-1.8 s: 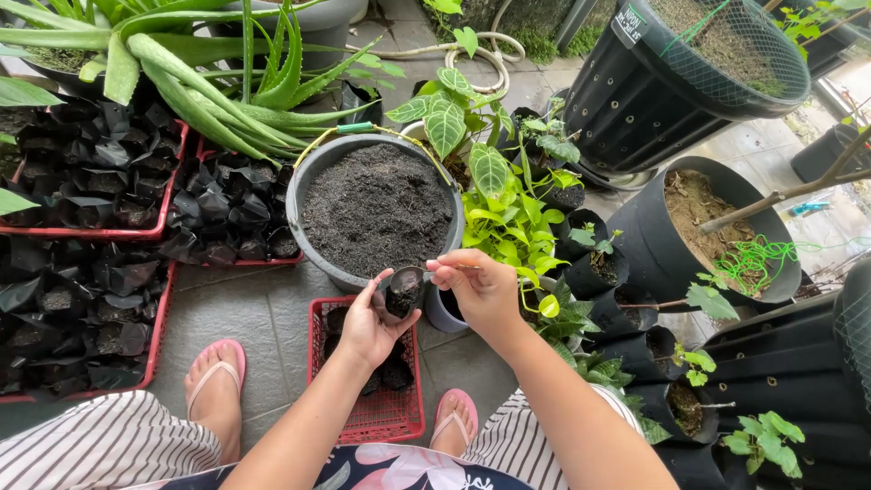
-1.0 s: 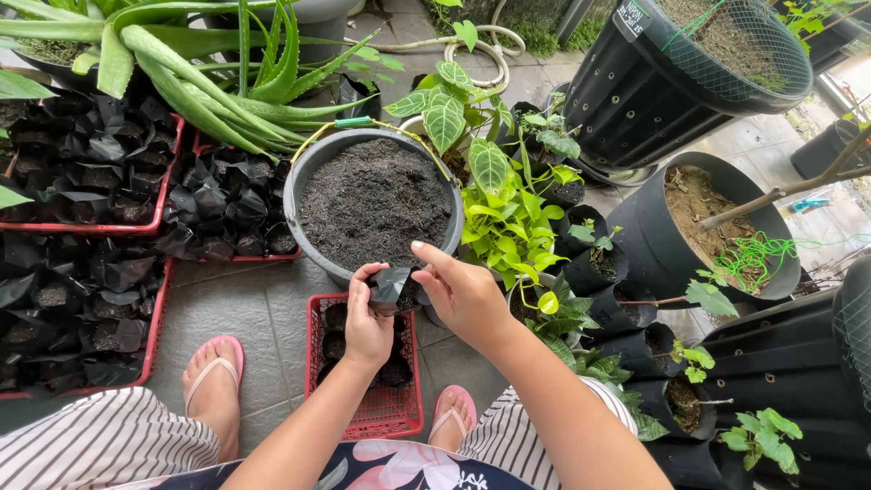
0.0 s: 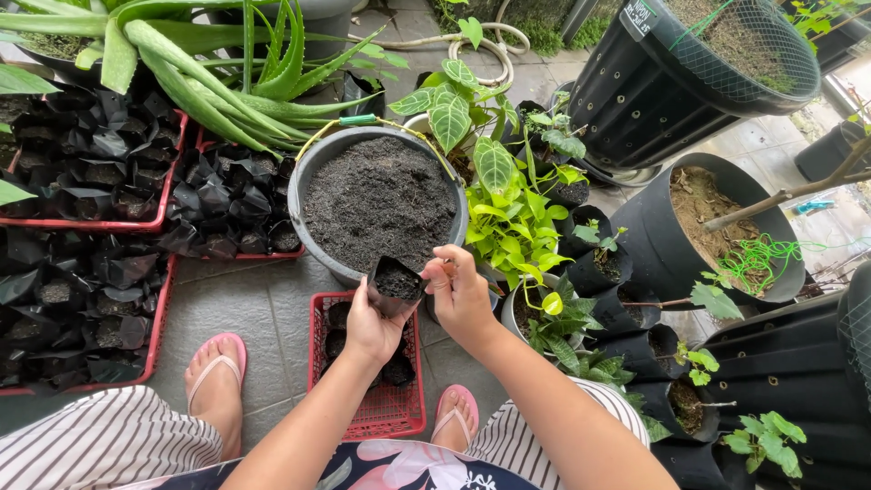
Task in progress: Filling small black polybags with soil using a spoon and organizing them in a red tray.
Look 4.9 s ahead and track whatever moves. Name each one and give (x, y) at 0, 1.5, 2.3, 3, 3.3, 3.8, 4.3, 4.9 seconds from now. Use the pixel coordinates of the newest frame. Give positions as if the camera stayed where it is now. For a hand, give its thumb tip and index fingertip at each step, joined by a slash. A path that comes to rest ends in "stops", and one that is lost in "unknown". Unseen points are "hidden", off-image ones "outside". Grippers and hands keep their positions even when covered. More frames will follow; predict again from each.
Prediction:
metal spoon: (429, 269) (430, 277) (425, 274) (436, 293) (446, 297) (436, 276) (443, 291) (443, 292)
left hand: (359, 268)/(370, 293) (343, 268)/(389, 271) (359, 264)/(397, 278) (375, 274)/(394, 279) (371, 272)/(393, 268) (367, 274)/(389, 266) (362, 271)/(382, 271) (352, 272)/(363, 281)
right hand: (432, 267)/(436, 251) (423, 293)/(406, 283) (434, 277)/(439, 268) (432, 287)/(421, 287) (427, 300)/(411, 295) (420, 301)/(400, 295) (423, 303)/(402, 301) (441, 272)/(423, 264)

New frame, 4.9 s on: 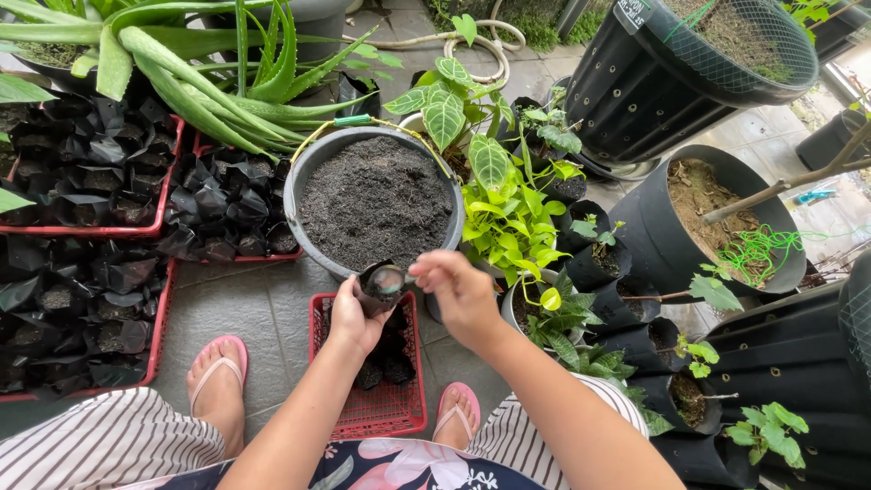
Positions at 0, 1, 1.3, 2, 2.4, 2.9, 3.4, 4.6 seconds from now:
metal spoon: (406, 279) (320, 278) (320, 237) (320, 237) (320, 237) (320, 237) (320, 237) (414, 271)
small black polybag: (380, 289) (359, 278) (359, 274) (362, 276) (359, 276) (363, 282) (363, 279) (426, 229)
left hand: (349, 272)/(360, 280) (331, 262)/(346, 250) (329, 266)/(346, 251) (328, 266)/(345, 251) (330, 263)/(347, 250) (343, 275)/(360, 262) (333, 265)/(353, 248) (399, 297)/(399, 277)
right hand: (434, 269)/(416, 261) (379, 279)/(380, 274) (380, 275)/(383, 272) (397, 228)/(394, 232) (378, 268)/(377, 265) (378, 278)/(377, 279) (411, 201)/(411, 163) (430, 229)/(433, 231)

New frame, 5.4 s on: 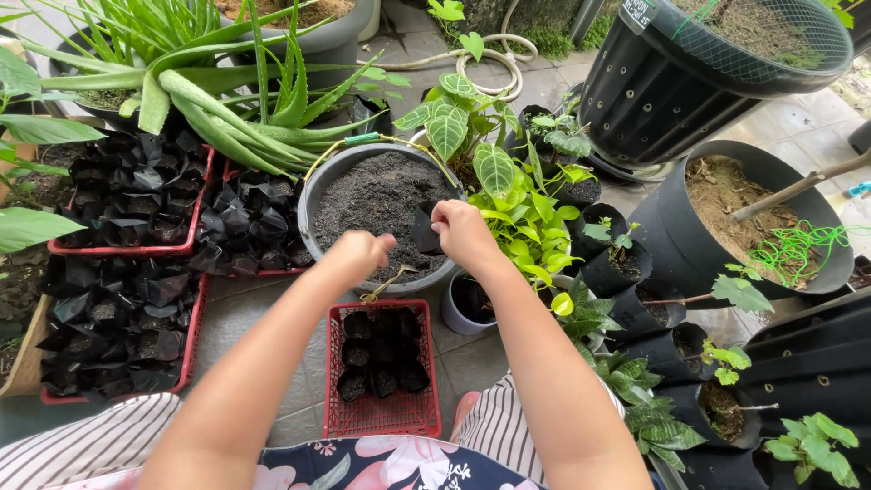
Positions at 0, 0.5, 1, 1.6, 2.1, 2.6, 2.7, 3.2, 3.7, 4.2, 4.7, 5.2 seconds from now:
small black polybag: (427, 231) (394, 236) (381, 244) (385, 241) (389, 242) (388, 257) (390, 270) (401, 332) (406, 399) (402, 390) (413, 392) (408, 411)
left hand: (394, 235)/(383, 269) (372, 218)/(371, 219) (363, 236)/(371, 232) (366, 225)/(380, 223) (369, 227)/(375, 230) (366, 248)/(377, 242) (367, 264)/(380, 253) (376, 343)/(395, 322) (386, 403)/(398, 383) (395, 400)/(394, 387) (406, 398)/(391, 385) (409, 359)/(405, 355)
right hand: (435, 226)/(436, 228) (405, 238)/(405, 238) (391, 240)/(395, 244) (403, 251)/(403, 249) (399, 255)/(402, 254) (405, 273)/(408, 271) (407, 279)/(410, 278) (426, 312)/(420, 304) (435, 321)/(434, 305) (442, 323)/(440, 305) (455, 315)/(443, 292) (488, 273)/(483, 249)

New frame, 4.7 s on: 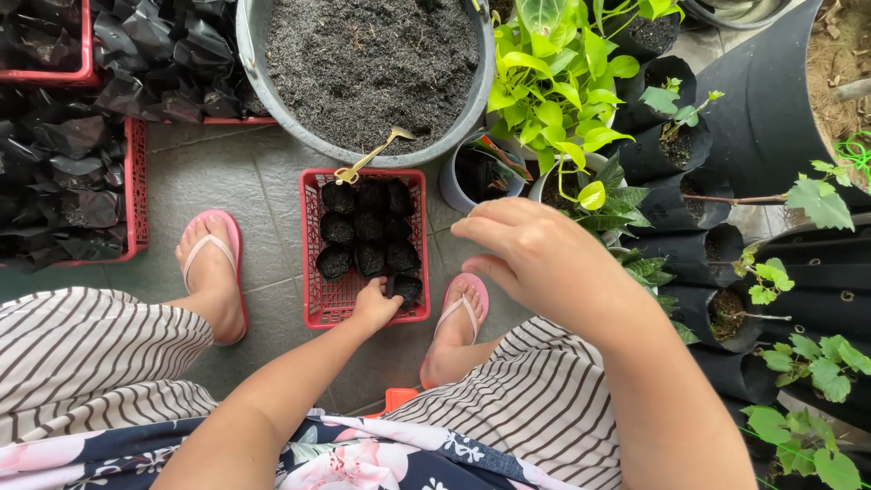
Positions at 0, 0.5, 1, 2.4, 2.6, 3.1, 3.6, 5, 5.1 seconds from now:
small black polybag: (404, 289) (402, 313) stops
small black polybag: hidden hidden hidden (415, 122) (386, 109) (385, 121) (392, 117) (379, 134) (379, 134)
left hand: (396, 299)/(381, 281) (402, 265)/(398, 258) (472, 177)/(475, 180) (363, 74)/(371, 81) (329, 62)/(343, 70) (344, 79)/(359, 84) (373, 123)/(377, 55) (360, 140)/(373, 137) (350, 132)/(368, 120)
right hand: (477, 270)/(461, 235) (542, 219)/(542, 178) (537, 213)/(531, 175) (499, 111)/(484, 81) (454, 112)/(437, 66) (425, 123)/(423, 107) (419, 125)/(408, 119) (400, 176)/(378, 151) (409, 170)/(396, 162)

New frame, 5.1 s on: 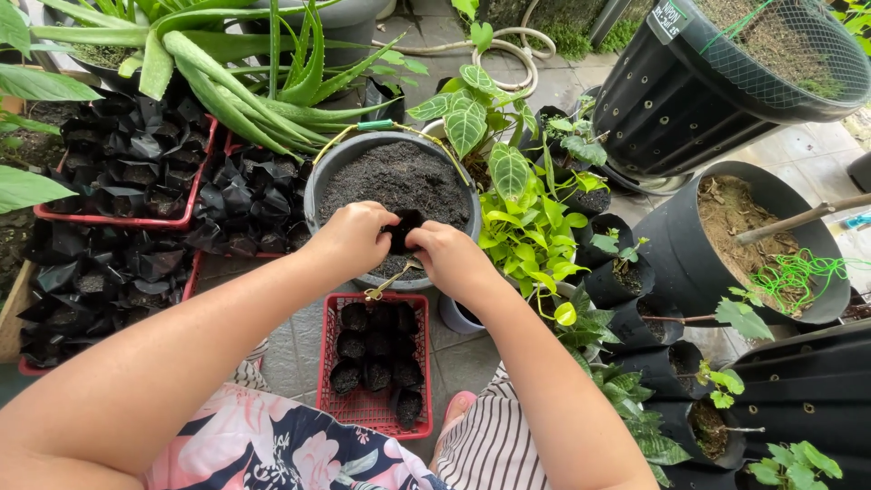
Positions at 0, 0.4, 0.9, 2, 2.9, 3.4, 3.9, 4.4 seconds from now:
metal spoon: (392, 279) (392, 279) (392, 279) (392, 279) (392, 279) (392, 279) (392, 279) (367, 279)
small black polybag: (403, 233) (422, 248) (402, 260) (397, 268) (410, 247) (400, 234) (364, 195) (379, 194)
left hand: (384, 232)/(395, 226) (407, 288)/(404, 252) (381, 274)/(377, 274) (376, 291)/(366, 272) (398, 224)/(398, 198) (388, 206)/(405, 211) (334, 172)/(356, 174) (349, 169)/(371, 168)
right hand: (422, 254)/(414, 249) (438, 253)/(431, 253) (414, 295)/(401, 282) (411, 306)/(412, 290) (423, 276)/(431, 279) (404, 263)/(404, 268) (431, 255)/(415, 243) (387, 289)/(390, 282)

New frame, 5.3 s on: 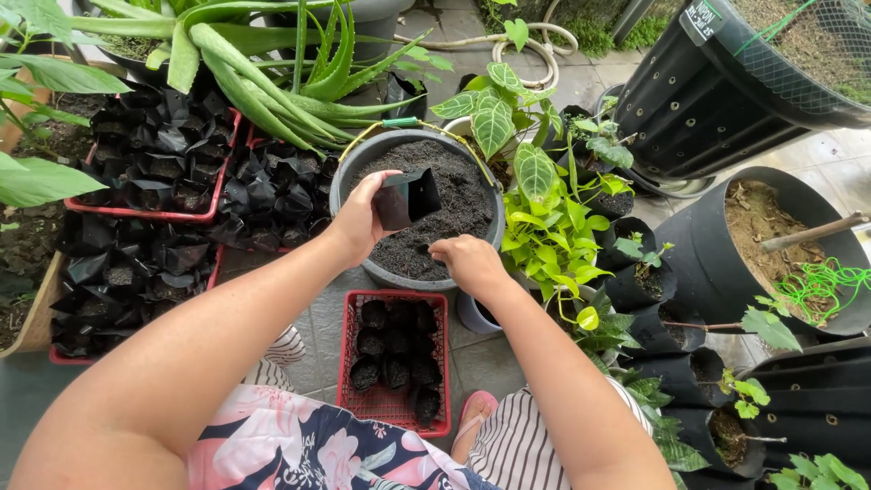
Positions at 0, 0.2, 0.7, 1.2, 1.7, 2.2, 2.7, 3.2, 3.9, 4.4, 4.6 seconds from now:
metal spoon: (433, 250) (454, 243) (452, 252) (462, 244) (460, 245) (462, 240) (474, 216) (470, 212) (459, 202) (488, 175) (492, 165)
small black polybag: (406, 199) (405, 200) (408, 206) (406, 208) (401, 202) (395, 200) (383, 202) (393, 218) (408, 217) (389, 210) (379, 200)
left hand: (379, 174)/(399, 170) (379, 173)/(400, 170) (382, 176)/(404, 173) (379, 180)/(402, 174) (374, 176)/(395, 171) (369, 174)/(388, 173) (356, 176)/(374, 175) (374, 191)/(392, 195) (384, 191)/(416, 205) (360, 185)/(384, 196) (346, 178)/(371, 186)
right hand: (436, 252)/(435, 254) (459, 239)/(456, 241) (456, 245)/(448, 251) (476, 234)/(462, 240) (485, 229)/(471, 235) (497, 222)/(480, 228) (518, 202)/(497, 207) (512, 184)/(489, 196) (470, 210)/(455, 209) (529, 167)/(501, 171) (521, 165)/(505, 164)

